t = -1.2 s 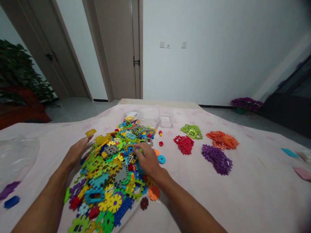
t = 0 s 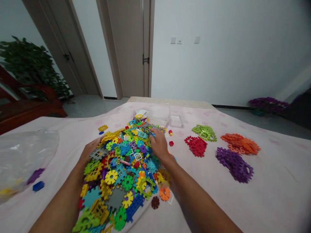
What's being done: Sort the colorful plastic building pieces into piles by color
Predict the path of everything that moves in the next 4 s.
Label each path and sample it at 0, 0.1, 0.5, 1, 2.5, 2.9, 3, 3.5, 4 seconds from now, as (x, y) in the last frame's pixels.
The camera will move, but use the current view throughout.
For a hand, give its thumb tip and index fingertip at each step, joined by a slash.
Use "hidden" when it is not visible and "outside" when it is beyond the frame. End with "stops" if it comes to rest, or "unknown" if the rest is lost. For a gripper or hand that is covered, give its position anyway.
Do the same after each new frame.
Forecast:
heap of mixed colorful building pieces: (121, 172) (122, 171) (122, 170) (116, 173) (121, 165) (123, 165) (121, 166) (122, 167) (117, 170)
left hand: (102, 143)/(105, 138) (101, 142)/(105, 138) (99, 136)/(104, 135) stops
right hand: (151, 136)/(148, 130) (156, 129)/(157, 124) (147, 133)/(148, 129) (127, 158)/(124, 147) (127, 141)/(121, 138) (148, 137)/(146, 132) (140, 148)/(139, 135) (149, 138)/(148, 139) (134, 152)/(131, 141)

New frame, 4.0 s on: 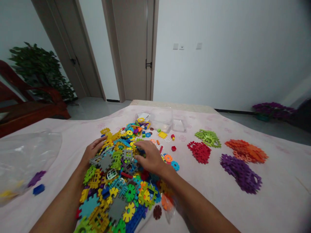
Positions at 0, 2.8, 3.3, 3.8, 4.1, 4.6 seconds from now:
heap of mixed colorful building pieces: (119, 176) (142, 166) stops
pile of red building pieces: (200, 151) (198, 150) (193, 149) stops
pile of purple building pieces: (241, 173) (241, 173) (250, 178) (265, 185) (254, 178) (254, 178)
right hand: (136, 157)/(134, 145) (190, 155)/(204, 143) (211, 158)/(210, 149) (223, 158)/(221, 157) (191, 163)/(187, 160) (161, 187)/(159, 176)

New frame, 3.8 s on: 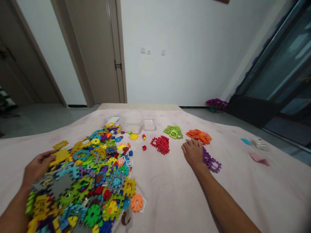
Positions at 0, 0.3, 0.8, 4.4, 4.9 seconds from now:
pile of purple building pieces: (208, 159) (202, 156) stops
right hand: (184, 146)/(183, 146) (158, 157)/(155, 156) (130, 189)/(128, 179) (169, 162)/(168, 159) (154, 150)/(159, 135)

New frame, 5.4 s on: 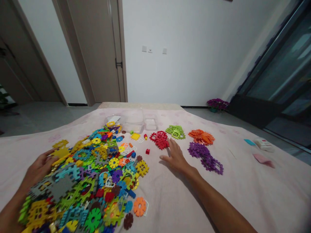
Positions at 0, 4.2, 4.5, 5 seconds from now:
right hand: (162, 156)/(168, 138) (173, 154)/(174, 157) (175, 155)/(175, 152) (107, 140)/(101, 138)

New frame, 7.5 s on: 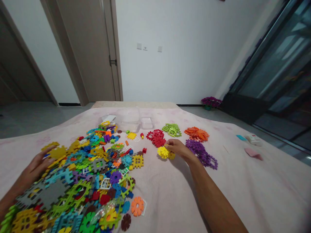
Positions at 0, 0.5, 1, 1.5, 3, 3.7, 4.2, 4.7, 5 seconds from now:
heap of mixed colorful building pieces: (78, 183) (78, 183) (69, 193) (79, 196) (75, 196) (75, 196) (75, 196) (78, 190) (78, 194)
yellow flower-shaped piece: hidden hidden hidden (109, 207) (109, 214) (125, 171) (138, 160) (162, 150) (166, 154)
right hand: (164, 147)/(165, 148) (165, 156)/(166, 147) outside/(77, 206) (109, 155)/(108, 149) (114, 212)/(108, 209) (124, 171)/(129, 169) (140, 162)/(139, 157) (163, 151)/(160, 147) (170, 152)/(167, 148)

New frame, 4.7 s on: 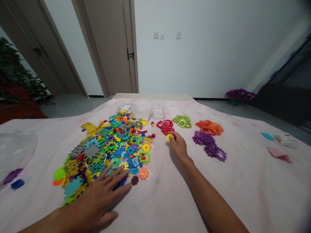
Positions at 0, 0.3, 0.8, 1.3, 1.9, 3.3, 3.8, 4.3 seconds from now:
yellow flower-shaped piece: (145, 148) (145, 148) (145, 148) (147, 143) (170, 135) hidden hidden hidden
left hand: (114, 206)/(131, 183) (118, 167)/(129, 160) (109, 157)/(121, 147) (98, 183)/(114, 172) (91, 132)/(93, 126) unknown
right hand: (170, 137)/(168, 134) (177, 140)/(174, 136) (149, 148)/(146, 144) (150, 145)/(150, 147) (173, 133)/(170, 131) (161, 132)/(161, 132) (140, 143)/(137, 143) (117, 148)/(115, 148)

